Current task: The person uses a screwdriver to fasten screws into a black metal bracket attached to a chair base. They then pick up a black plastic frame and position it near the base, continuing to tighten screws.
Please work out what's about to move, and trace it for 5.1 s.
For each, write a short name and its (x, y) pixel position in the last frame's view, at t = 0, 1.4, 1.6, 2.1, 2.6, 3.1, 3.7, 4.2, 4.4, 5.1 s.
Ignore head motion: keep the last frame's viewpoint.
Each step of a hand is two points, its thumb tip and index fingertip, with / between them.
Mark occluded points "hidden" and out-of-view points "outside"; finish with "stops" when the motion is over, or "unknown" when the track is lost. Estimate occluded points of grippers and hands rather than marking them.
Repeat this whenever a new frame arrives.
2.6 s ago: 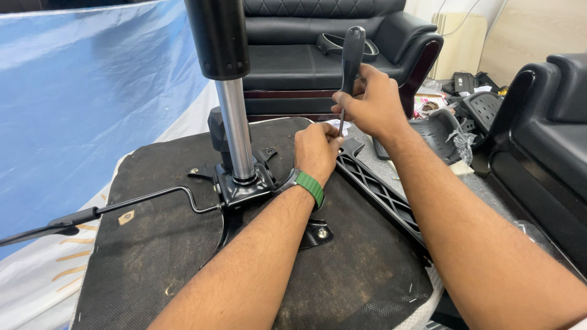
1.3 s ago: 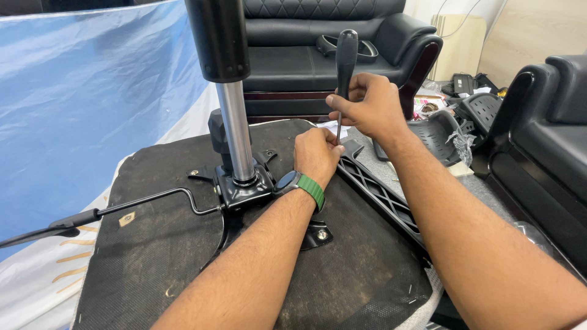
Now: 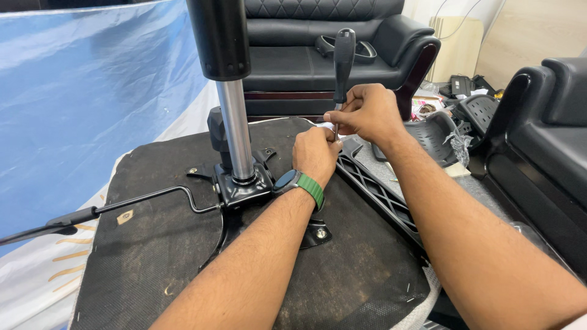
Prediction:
right hand: (329, 117)/(344, 115) (327, 115)/(343, 111) (325, 114)/(342, 112) (327, 113)/(341, 110) (325, 116)/(344, 116) (333, 120)/(331, 119) (332, 123)/(338, 123) (329, 126)/(340, 126) (328, 126)/(341, 127) (329, 126)/(344, 129)

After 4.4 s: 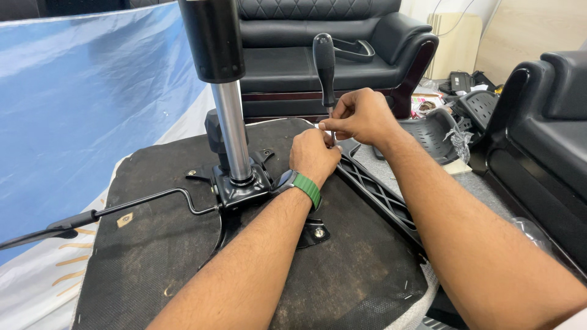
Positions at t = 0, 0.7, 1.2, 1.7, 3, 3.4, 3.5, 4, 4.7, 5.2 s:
black-handled screwdriver: (327, 89) (335, 88) (337, 86) (345, 85) (344, 85) (339, 83) (340, 83) (338, 84) (343, 83) (334, 84)
right hand: (324, 125)/(337, 125) (325, 124)/(340, 127) (328, 125)/(336, 125) (336, 125)/(339, 96) (337, 120)/(340, 105) (334, 119)/(333, 105) (330, 121)/(334, 108) (333, 120)/(347, 95) (330, 119)/(337, 106) (329, 121)/(336, 108)

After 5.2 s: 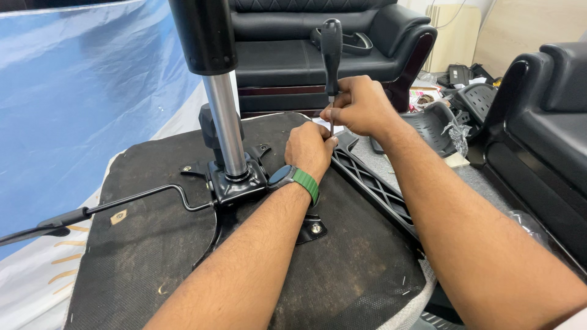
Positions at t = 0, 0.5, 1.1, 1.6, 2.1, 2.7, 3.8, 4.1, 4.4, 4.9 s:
black-handled screwdriver: (332, 78) (328, 79) (334, 77) (338, 77) (345, 68) (341, 76) (352, 75) (355, 75) (361, 76) (355, 79)
right hand: (327, 115)/(334, 102) (324, 112)/(333, 112) (328, 110)/(331, 110) (332, 114)/(333, 105) (338, 101)/(340, 93) (335, 109)/(344, 103) (337, 107)/(351, 105) (340, 107)/(354, 103) (342, 106)/(356, 102) (337, 109)/(348, 105)

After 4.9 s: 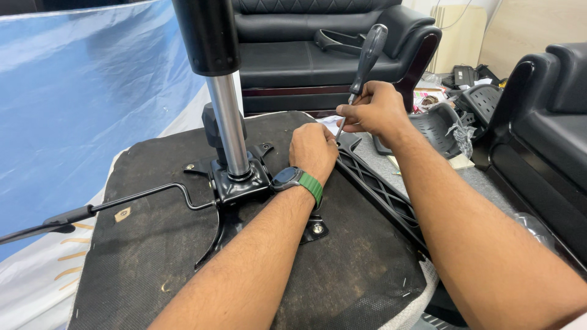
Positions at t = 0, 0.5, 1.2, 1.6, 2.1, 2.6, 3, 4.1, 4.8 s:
black-handled screwdriver: (360, 80) (359, 79) (361, 77) (366, 82) (389, 99) (388, 105) (389, 109) (388, 104) (365, 78)
right hand: (341, 110)/(352, 106) (341, 111)/(351, 105) (342, 107)/(349, 101) (344, 109)/(360, 112) (354, 113)/(367, 121) (354, 115)/(366, 124) (354, 116)/(366, 125) (360, 111)/(368, 122) (340, 92)/(352, 87)

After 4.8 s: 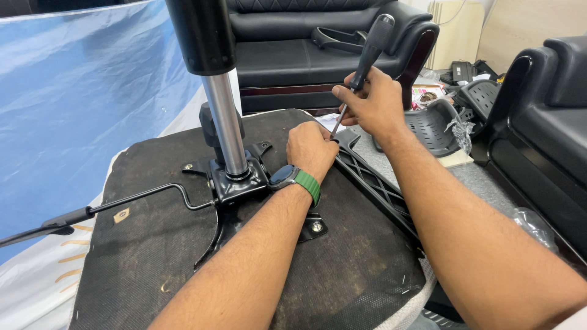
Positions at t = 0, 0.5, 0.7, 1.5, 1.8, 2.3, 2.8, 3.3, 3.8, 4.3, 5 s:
black-handled screwdriver: (360, 74) (346, 75) (336, 77) (339, 75) (336, 74) (335, 75) (336, 73) (340, 75) (347, 76) (337, 74) (334, 75)
left hand: (330, 145)/(329, 142) (332, 140)/(330, 135) (335, 135)/(330, 134) (338, 137)/(332, 139) stops
right hand: (336, 89)/(348, 83) (325, 97)/(335, 81) (320, 100)/(328, 85) (326, 106)/(334, 100) (327, 103)/(331, 99) (326, 109)/(334, 105) (333, 109)/(344, 85) (330, 108)/(334, 94) (330, 116)/(344, 109) (324, 114)/(338, 100) (329, 113)/(332, 116)

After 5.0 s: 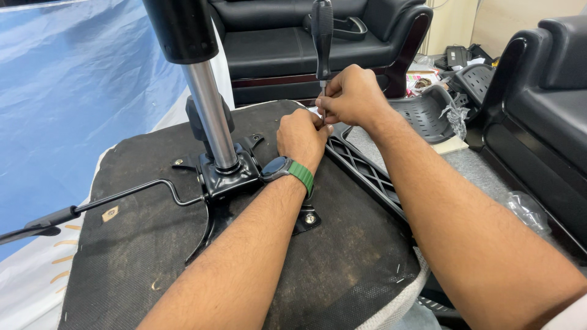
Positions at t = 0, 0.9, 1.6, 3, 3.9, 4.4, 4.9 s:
black-handled screwdriver: (323, 61) (336, 59) (355, 65) (350, 64) (355, 64) (357, 68) (369, 82)
left hand: (330, 128)/(324, 126) (327, 129)/(321, 130) (324, 129)/(322, 133) (320, 127)/(318, 129) stops
right hand: (319, 102)/(323, 104) (326, 95)/(329, 93) (332, 98)/(342, 101) (330, 97)/(342, 98) (332, 97)/(345, 97) (332, 100)/(347, 102) (338, 101)/(345, 108)

